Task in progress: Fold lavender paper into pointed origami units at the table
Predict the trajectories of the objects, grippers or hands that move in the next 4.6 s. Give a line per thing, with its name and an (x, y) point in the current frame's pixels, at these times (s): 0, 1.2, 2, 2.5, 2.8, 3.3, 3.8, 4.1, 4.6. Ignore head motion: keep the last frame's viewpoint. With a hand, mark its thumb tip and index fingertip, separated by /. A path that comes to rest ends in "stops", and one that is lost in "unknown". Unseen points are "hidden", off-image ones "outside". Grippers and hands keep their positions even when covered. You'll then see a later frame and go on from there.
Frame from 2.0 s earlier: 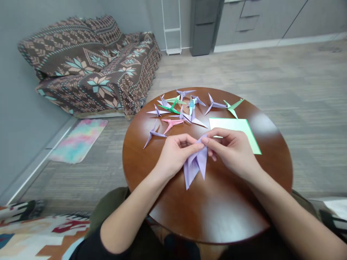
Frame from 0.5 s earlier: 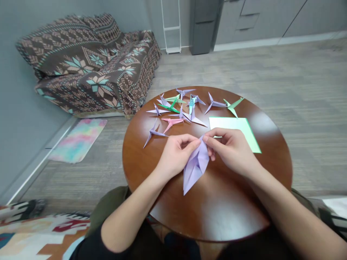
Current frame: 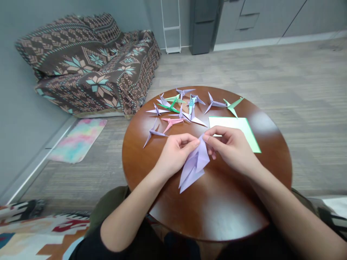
partly folded lavender origami paper: (195, 163) (196, 160) (205, 164) (206, 164) (206, 164) (204, 161) (198, 162) (198, 164) (202, 167)
left hand: (204, 141)/(202, 149) (206, 143)/(203, 146) (207, 145)/(202, 150) (204, 145)/(200, 146) (204, 147)/(200, 147) (205, 148)/(201, 151) (203, 146)/(200, 147) (203, 148)/(200, 148) (211, 152)/(204, 153)
right hand: (198, 138)/(203, 143) (207, 131)/(208, 136) (201, 140)/(203, 143) (200, 140)/(202, 145) (199, 140)/(202, 147) (200, 139)/(202, 144) (200, 139)/(203, 143) (200, 139)/(203, 143) (196, 144)/(204, 147)

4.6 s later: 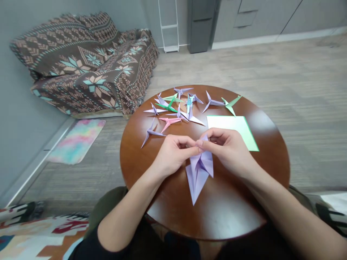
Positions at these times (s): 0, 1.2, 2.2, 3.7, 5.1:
partly folded lavender origami paper: (200, 167) (192, 167) (190, 166) (191, 164) (188, 162)
left hand: (208, 151)/(201, 153) (203, 143)/(199, 144) (204, 143)/(201, 147) (204, 142)/(202, 145) (198, 145)/(198, 149)
right hand: (193, 144)/(201, 146) (196, 140)/(201, 141) (195, 140)/(200, 144) (198, 139)/(200, 141) (203, 143)/(204, 146)

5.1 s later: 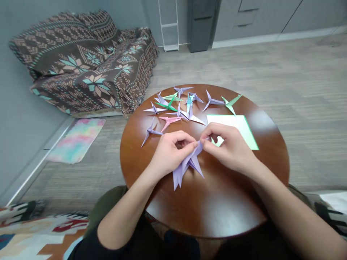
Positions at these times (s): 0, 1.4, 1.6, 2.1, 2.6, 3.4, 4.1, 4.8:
partly folded lavender origami paper: (188, 161) (209, 151) (207, 159) (208, 169) (206, 156) (191, 129) (188, 139) (190, 145)
left hand: (198, 144)/(198, 148) (195, 144)/(196, 137) (193, 140)/(193, 136) (208, 159)/(205, 143) (212, 170)/(210, 151) (199, 145)/(183, 122) (183, 125)/(187, 146) (194, 153)/(197, 139)
right hand: (203, 141)/(204, 145) (206, 130)/(199, 125) (196, 139)/(193, 133) (199, 139)/(198, 142) (213, 128)/(209, 134) (200, 142)/(205, 137) (202, 141)/(198, 147) (193, 150)/(200, 151)

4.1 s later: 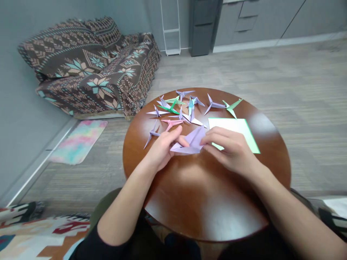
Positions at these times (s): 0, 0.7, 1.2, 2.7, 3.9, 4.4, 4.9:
partly folded lavender origami paper: (191, 142) (193, 147) (191, 152) (206, 136) (197, 143) (199, 146) (198, 146)
left hand: (186, 128)/(189, 149) (197, 155)/(199, 141) (192, 139)/(190, 148) (200, 141)/(205, 129) (211, 156)/(208, 132) (200, 143)/(200, 121) (195, 136)/(200, 124)
right hand: (205, 144)/(201, 150) (195, 152)/(202, 153) (193, 160)/(198, 153) (197, 148)/(195, 146) (195, 149)/(194, 155) (201, 140)/(203, 139) (199, 143)/(202, 143)

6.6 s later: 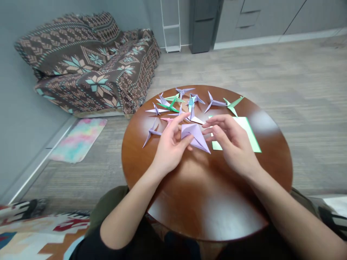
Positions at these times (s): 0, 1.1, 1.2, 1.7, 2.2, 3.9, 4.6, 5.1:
partly folded lavender origami paper: (195, 137) (191, 137) (199, 137) (191, 150) (181, 163) (184, 159) (186, 156) (187, 155)
left hand: (199, 135)/(192, 115) (202, 143)/(200, 131) (204, 155)/(206, 130) (202, 147)/(204, 139) (189, 164)/(192, 163) (190, 161)/(197, 158) (197, 154)/(201, 152) (195, 154)/(199, 146)
right hand: (208, 130)/(206, 127) (201, 140)/(204, 139) (207, 134)/(210, 137) (199, 142)/(203, 142) (195, 157)/(197, 160) (194, 147)/(199, 149) stops

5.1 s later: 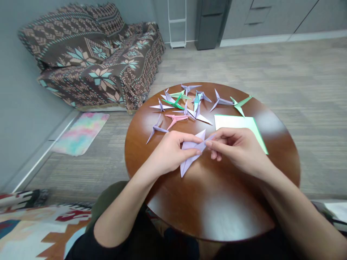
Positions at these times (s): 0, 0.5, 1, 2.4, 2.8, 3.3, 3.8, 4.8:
partly folded lavender origami paper: (192, 152) (193, 151) (196, 150) (200, 151) (203, 154) (205, 154) (209, 157) (209, 162)
left hand: (201, 153)/(205, 144) (200, 152)/(205, 142) (204, 150)/(206, 144) (202, 133)/(198, 137) (195, 126)/(196, 134) (198, 128)/(197, 135) (205, 138)/(200, 140) (210, 147)/(203, 146)

